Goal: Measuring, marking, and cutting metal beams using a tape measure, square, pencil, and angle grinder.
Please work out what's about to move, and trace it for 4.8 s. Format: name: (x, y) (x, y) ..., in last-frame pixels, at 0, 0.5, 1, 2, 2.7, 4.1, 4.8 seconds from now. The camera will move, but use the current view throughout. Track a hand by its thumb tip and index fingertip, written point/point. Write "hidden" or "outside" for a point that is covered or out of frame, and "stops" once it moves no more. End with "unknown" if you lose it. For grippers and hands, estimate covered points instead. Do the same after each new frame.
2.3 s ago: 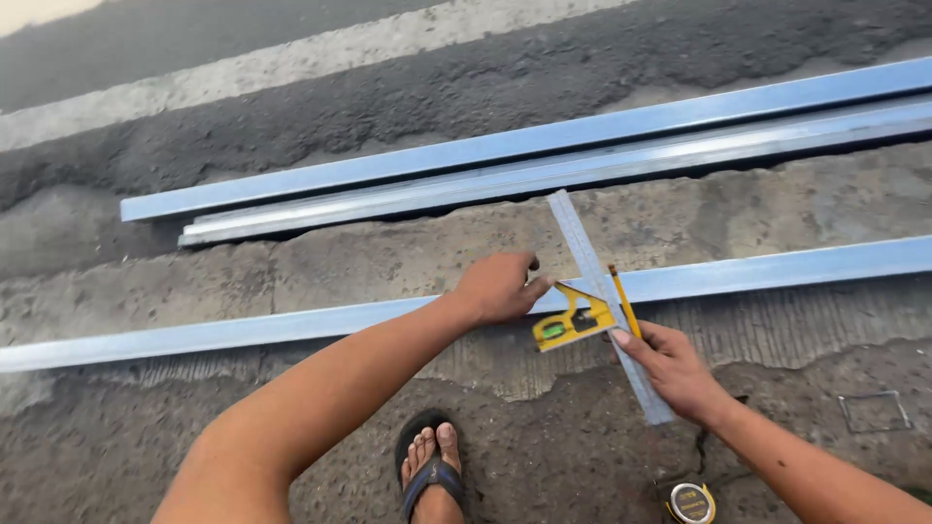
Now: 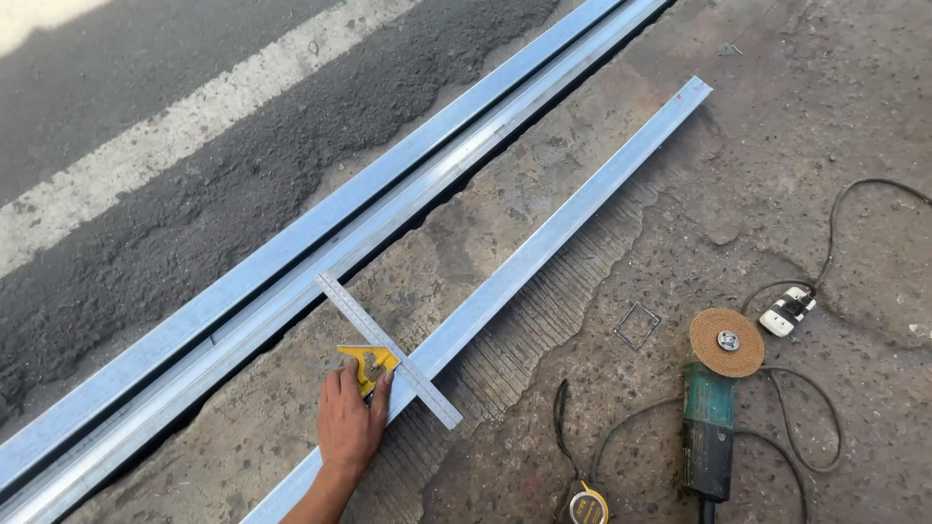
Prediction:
left hand: (387, 374)/(352, 359) (386, 380)/(379, 375) (414, 411)/(387, 373) stops

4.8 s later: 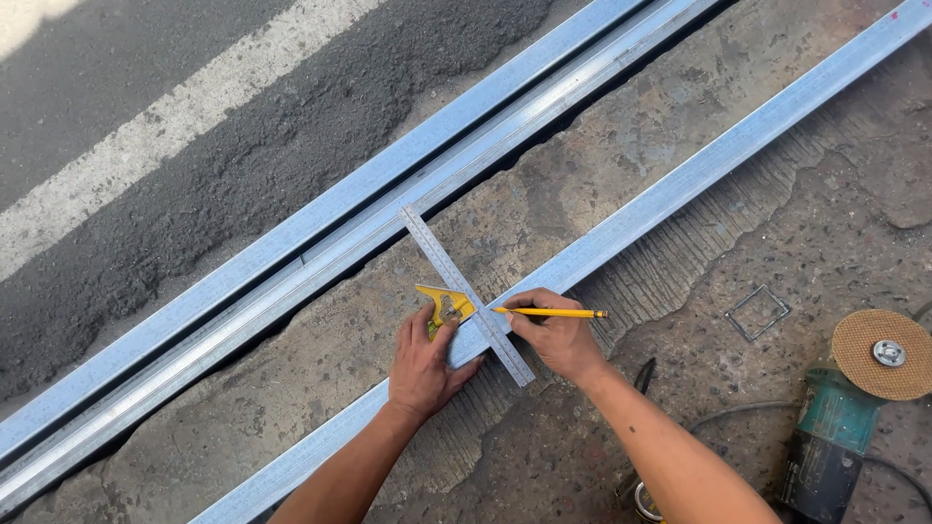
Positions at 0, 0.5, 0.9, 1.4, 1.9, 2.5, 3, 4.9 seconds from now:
yellow pencil: (550, 311) (541, 317) (544, 322) (527, 318) (531, 317) (547, 343) (539, 317) hidden
galvanized rectangular metal beam: (486, 326) (486, 326) (486, 326) (486, 326) (486, 326) (486, 326) (486, 326) (443, 360)
left hand: (482, 361)/(455, 324) (481, 361)/(455, 324) (481, 362)/(454, 325) (480, 360)/(456, 324) (479, 360)/(454, 323) (479, 361)/(455, 323) (478, 360)/(455, 324) (401, 404)/(419, 357)
right hand: (510, 313)/(507, 306) (504, 313)/(499, 305) (504, 317)/(498, 309) (502, 318)/(493, 319) (501, 313)/(490, 312) (539, 356)/(529, 363) (505, 312)/(492, 306) unknown

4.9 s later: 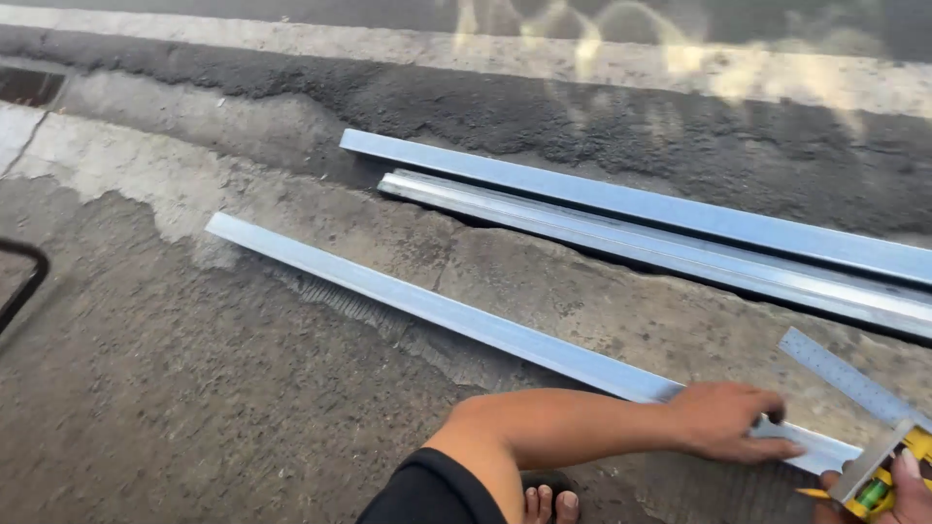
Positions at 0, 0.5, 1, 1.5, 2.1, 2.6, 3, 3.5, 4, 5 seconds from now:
yellow combination square with steel ruler: hidden outside outside (852, 493) (814, 484) outside outside stops
galvanized rectangular metal beam: (801, 445) (762, 444) (763, 469) (791, 480) stops
left hand: (796, 447)/(782, 420) (680, 438)/(703, 407) (687, 463)/(722, 432) (886, 491)/(847, 499) (848, 484)/outside (763, 510)/(777, 503) (804, 521)/(838, 507) (813, 518)/(852, 510) stops

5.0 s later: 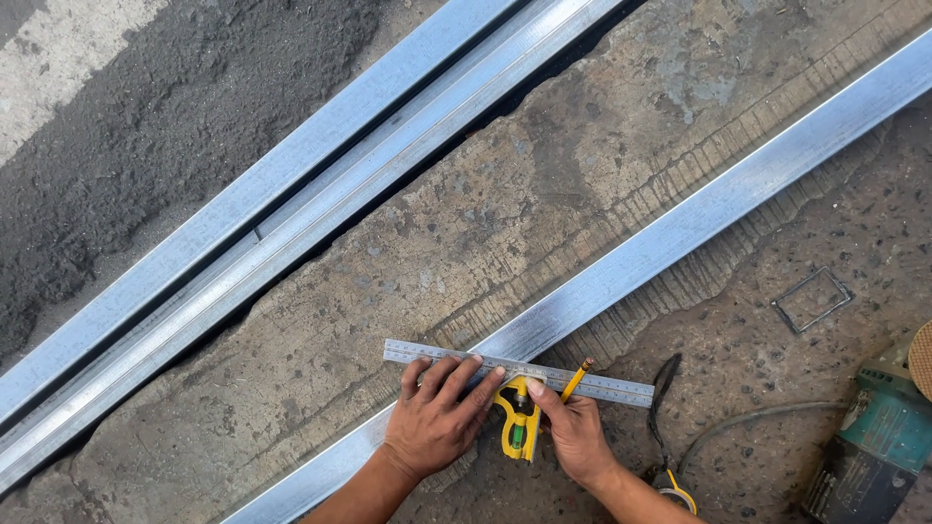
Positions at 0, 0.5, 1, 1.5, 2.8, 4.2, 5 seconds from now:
yellow pencil: (572, 386) (574, 384) (575, 382) (575, 383) (585, 421) (533, 354) (576, 352)
right hand: (530, 384)/(512, 381) (531, 384)/(514, 380) (531, 384)/(515, 377) (531, 385)/(516, 380) (565, 425)/(591, 446) (498, 363)/(492, 358) (545, 367)/(533, 363)

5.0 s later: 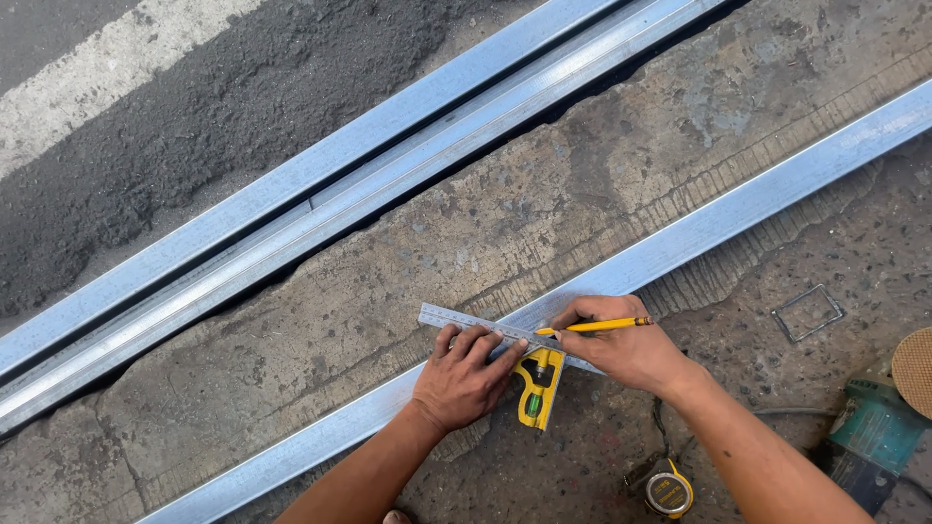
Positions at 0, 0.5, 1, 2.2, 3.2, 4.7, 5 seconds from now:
yellow combination square with steel ruler: (537, 358) (540, 359) (540, 360) (535, 364) (540, 361) (695, 271) (655, 283)
yellow pencil: (594, 326) (624, 337) (593, 329) (564, 331) (618, 335) (729, 323) (692, 332)
galvanized rectangular metal beam: (513, 329) (513, 329) (513, 329) (513, 329) (513, 329) (488, 340) (486, 334)
left hand: (512, 371)/(521, 342) (512, 372)/(522, 342) (512, 370)/(523, 343) (511, 367)/(519, 345) (513, 367)/(522, 343) (416, 410)/(406, 365) (424, 407)/(404, 364)
right hand: (565, 337)/(554, 334) (596, 347)/(589, 345) (557, 337)/(549, 328) (524, 330)/(529, 332) (580, 336)/(578, 338) (688, 301)/(690, 326) (657, 310)/(650, 330)

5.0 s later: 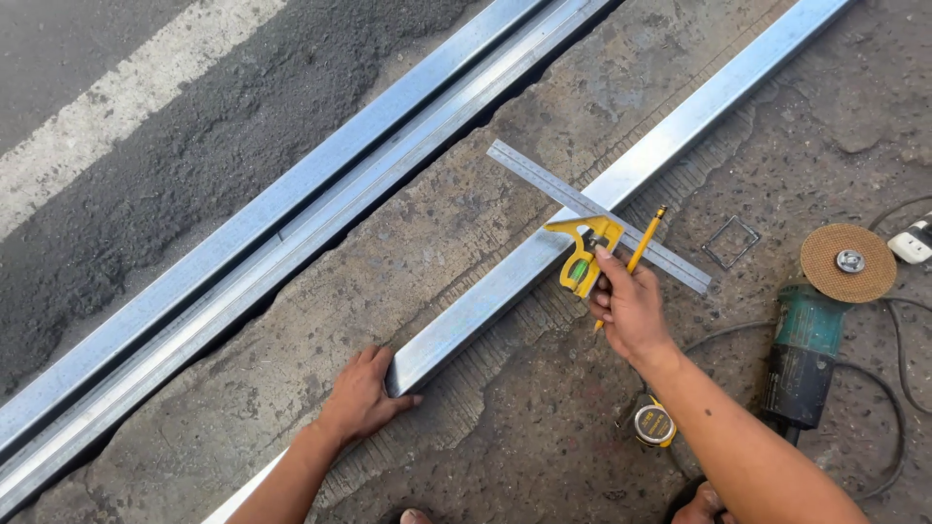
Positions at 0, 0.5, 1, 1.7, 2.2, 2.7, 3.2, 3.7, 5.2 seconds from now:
yellow combination square with steel ruler: (594, 230) (599, 232) (589, 237) (461, 325) (444, 352) (458, 306) stops
yellow pencil: (633, 263) (635, 268) (625, 275) (488, 348) (463, 405) (542, 355) (535, 358) (533, 362) (599, 333)
galvanized rectangular metal beam: (466, 320) (463, 312) (471, 326) (487, 331) stops
left hand: (421, 398)/(395, 365) (409, 390)/(389, 357) (419, 403)/(397, 368) (436, 410)/(419, 370) (423, 349)/(425, 354) (446, 306)/(436, 316) (482, 365)/(465, 324) stops
right hand: (601, 252)/(599, 271) (602, 253)/(607, 276) (595, 266)/(596, 286) (465, 360)/(469, 376) (439, 419)/(438, 383) (522, 371)/(529, 369) (524, 372)/(514, 373) (523, 373)/(514, 377) (583, 303)/(543, 314)

